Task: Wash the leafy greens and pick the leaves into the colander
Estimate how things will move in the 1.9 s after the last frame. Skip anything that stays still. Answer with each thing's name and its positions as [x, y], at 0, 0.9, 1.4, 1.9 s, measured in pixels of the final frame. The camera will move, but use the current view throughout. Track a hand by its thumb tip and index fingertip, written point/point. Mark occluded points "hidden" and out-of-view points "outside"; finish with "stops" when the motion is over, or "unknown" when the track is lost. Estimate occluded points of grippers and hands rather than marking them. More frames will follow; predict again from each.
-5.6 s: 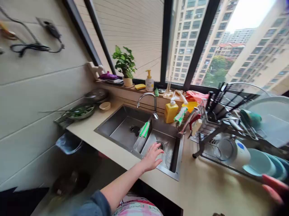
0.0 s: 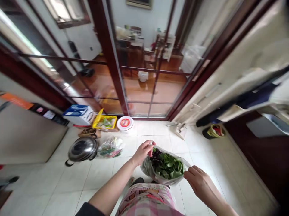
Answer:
clear plastic bag: [165, 167] outside outside outside
leafy greens: [168, 166] outside outside outside
bunch of dark purple leaves: [156, 160] [280, 161] outside outside
left hand: [153, 145]/[155, 145] outside outside outside
right hand: [187, 174]/[188, 180] [283, 166]/[283, 154] outside outside

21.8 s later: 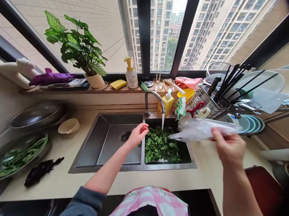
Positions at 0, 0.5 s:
clear plastic bag: [203, 130] [157, 167]
left hand: [149, 131]/[149, 128] [158, 161]/[159, 161]
right hand: [206, 128]/[208, 128] [160, 186]/[158, 184]

